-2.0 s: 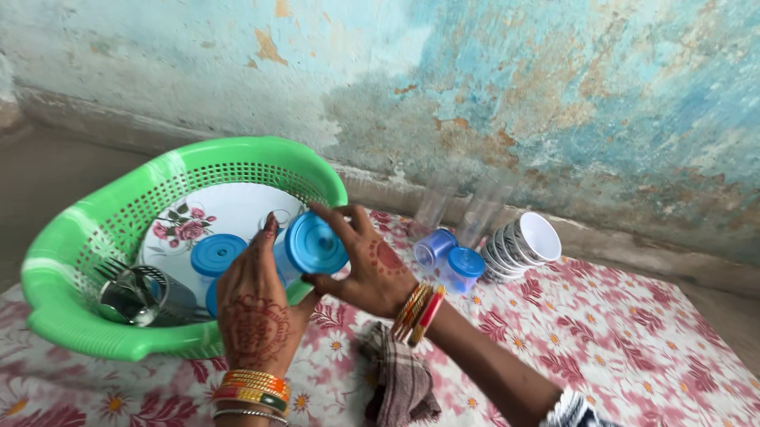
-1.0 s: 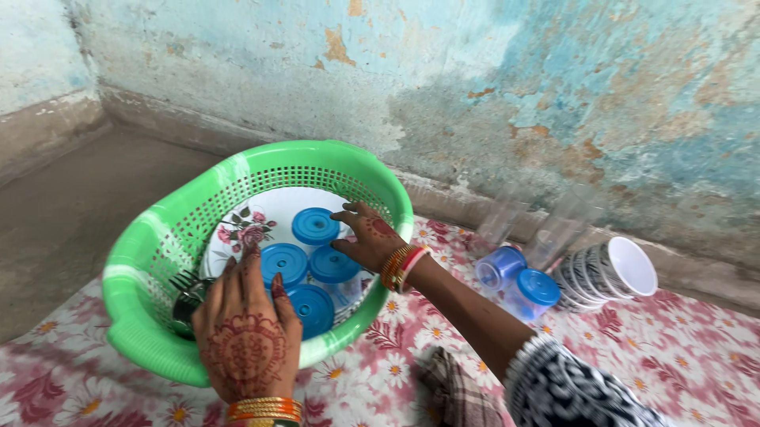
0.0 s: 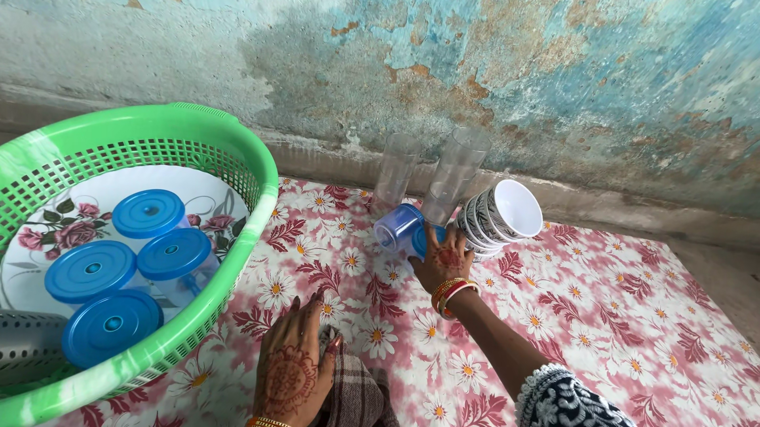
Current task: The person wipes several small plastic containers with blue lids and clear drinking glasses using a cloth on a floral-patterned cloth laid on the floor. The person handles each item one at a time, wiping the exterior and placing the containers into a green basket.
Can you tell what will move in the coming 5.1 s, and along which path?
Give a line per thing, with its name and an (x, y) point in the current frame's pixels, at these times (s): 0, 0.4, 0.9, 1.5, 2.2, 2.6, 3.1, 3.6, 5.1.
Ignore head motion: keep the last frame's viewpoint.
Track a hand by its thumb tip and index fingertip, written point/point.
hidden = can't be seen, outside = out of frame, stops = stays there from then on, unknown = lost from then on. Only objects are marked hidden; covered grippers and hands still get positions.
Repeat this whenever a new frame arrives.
small clear container with blue lid: (425, 243) (331, 307) (305, 321) (335, 352) (339, 356) (339, 358) (338, 358) (347, 351) (331, 330)
maroon checked wiping cloth: (356, 389) (356, 389) (339, 407) (359, 391) (357, 416) (359, 409) (355, 417) (366, 412) (367, 373)
left hand: (334, 339)/(317, 293) (339, 345)/(294, 273) (319, 357)/(280, 289) (345, 376)/(333, 324) (355, 389)/(334, 333) (349, 375)/(338, 333) (354, 392)/(348, 331) (339, 362)/(330, 316) (353, 325)/(310, 315)
right hand: (409, 260)/(430, 218) (328, 325)/(345, 272) (355, 397)/(332, 372) (360, 382)/(347, 342) (367, 394)/(345, 360) (369, 365)/(350, 335) (364, 378)/(343, 346) (378, 373)/(361, 332) (367, 330)/(359, 296)

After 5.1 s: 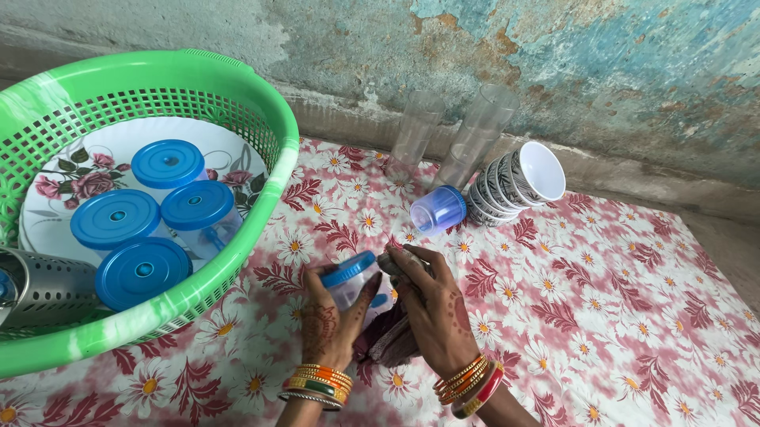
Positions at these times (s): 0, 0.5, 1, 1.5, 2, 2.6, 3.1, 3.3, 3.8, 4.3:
small clear container with blue lid: (356, 285) (367, 296) (366, 295) (373, 295) (367, 301) (366, 301) (375, 302) (371, 303) (368, 305) (374, 308)
maroon checked wiping cloth: (392, 326) (386, 331) (385, 336) (379, 347) (377, 363) (369, 367) (386, 356) (376, 367) (373, 368) (389, 366)
left hand: (378, 279)/(334, 269) (352, 299)/(355, 279) (349, 304)/(350, 285) (350, 302)/(350, 290) (355, 302)/(360, 278) (352, 301)/(359, 285) (360, 304)/(357, 280) (354, 307)/(360, 275) (351, 312)/(357, 281) (354, 307)/(365, 275)
right hand: (398, 283)/(389, 250) (387, 293)/(380, 267) (385, 274)/(380, 265) (392, 312)/(386, 280) (378, 306)/(369, 276) (381, 321)/(373, 285) (393, 289)/(386, 266) (383, 310)/(375, 279) (385, 311)/(380, 279) (398, 291)/(392, 266)

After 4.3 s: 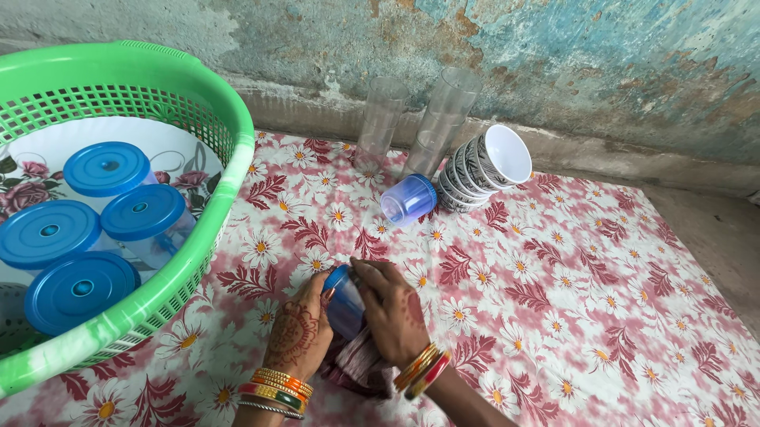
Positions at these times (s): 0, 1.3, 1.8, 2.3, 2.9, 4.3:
small clear container with blue lid: (343, 301) (339, 299) (339, 300) (345, 299) (339, 287) (142, 136)
maroon checked wiping cloth: (360, 359) (345, 362) (344, 366) (360, 357) (362, 342) (369, 323)
left hand: (322, 302)/(331, 269) (337, 297)/(332, 278) (327, 305)/(332, 271) (329, 302)/(331, 278) (341, 282)/(334, 264) (147, 244)/outside
right hand: (365, 283)/(358, 258) (357, 298)/(347, 268) (355, 297)/(348, 265) (371, 282)/(366, 262) (377, 280)/(358, 278) (146, 198)/(93, 59)

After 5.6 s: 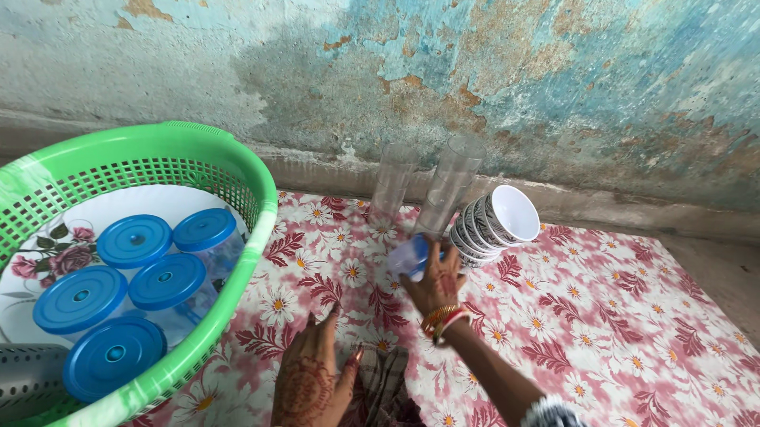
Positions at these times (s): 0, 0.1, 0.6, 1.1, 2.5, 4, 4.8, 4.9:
small bluish container with blue lid: (411, 256) (375, 274) (310, 326) (345, 372) (327, 344) (329, 354) (340, 354) (350, 353)
maroon checked wiping cloth: (380, 387) (380, 387) (365, 410) (352, 418) (358, 418) (350, 409) (356, 404) (384, 410)
left hand: (354, 360)/(332, 303) (352, 335)/(314, 299) (304, 319)/(291, 309) (331, 332)/(340, 330) (283, 325)/(318, 321) (331, 369)/(323, 331) (348, 381)/(325, 331) (361, 379)/(331, 329)
right hand: (395, 280)/(424, 233) (369, 306)/(394, 244) outside/(355, 395) (364, 356)/(347, 318) (371, 328)/(363, 295) (337, 372)/(326, 338) (364, 358)/(355, 333) (370, 338)/(364, 320)

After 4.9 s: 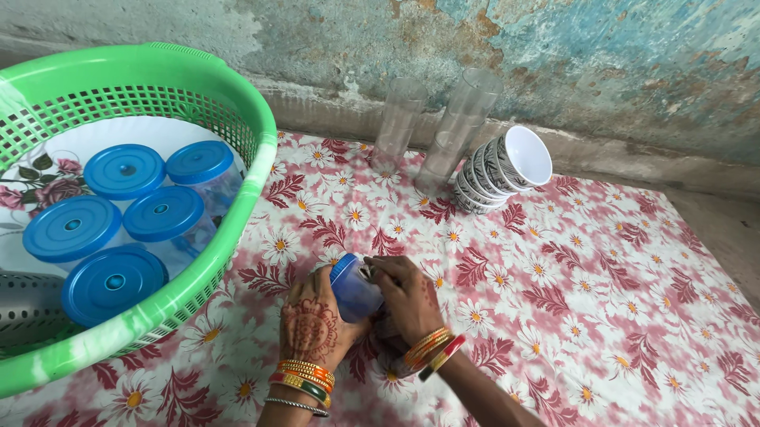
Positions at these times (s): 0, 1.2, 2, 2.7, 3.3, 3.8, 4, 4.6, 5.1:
small bluish container with blue lid: (355, 288) (355, 287) (347, 281) (342, 284) (348, 279) (343, 281) (345, 288) (345, 287) (341, 276)
maroon checked wiping cloth: (389, 342) (384, 321) (423, 315) (422, 306) (427, 322) (425, 313) (420, 313) (423, 324) (422, 313)
left hand: (365, 314)/(334, 266) (366, 322)/(329, 269) (335, 312)/(325, 271) (344, 305)/(326, 266) (334, 309)/(325, 272) (345, 305)/(324, 266) (350, 307)/(325, 271) (364, 310)/(326, 272) (338, 300)/(326, 256)
right hand: (376, 274)/(368, 256) (374, 269)/(364, 255) (360, 308)/(349, 271) (355, 299)/(340, 265) (357, 303)/(344, 267) (353, 303)/(338, 266) (360, 271)/(351, 249) (369, 290)/(357, 256) (349, 309)/(337, 264)

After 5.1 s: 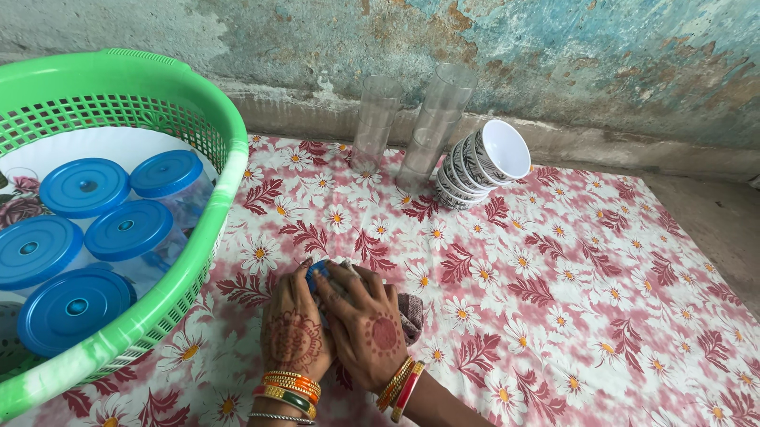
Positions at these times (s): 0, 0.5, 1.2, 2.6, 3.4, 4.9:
small bluish container with blue lid: (318, 285) (326, 294) (281, 281) (140, 122) (126, 139) (126, 139)
maroon checked wiping cloth: (407, 316) (364, 307) (342, 305) stops
left hand: (320, 307)/(305, 263) (335, 276)/(286, 247) (285, 261)/(255, 248) outside (201, 263)/(154, 205) (415, 216)/(392, 155)
right hand: (328, 318)/(314, 272) (368, 284)/(362, 261) (338, 311)/(316, 273) (116, 158)/(90, 75) (252, 280)/(231, 229) (448, 121)/(443, 107)

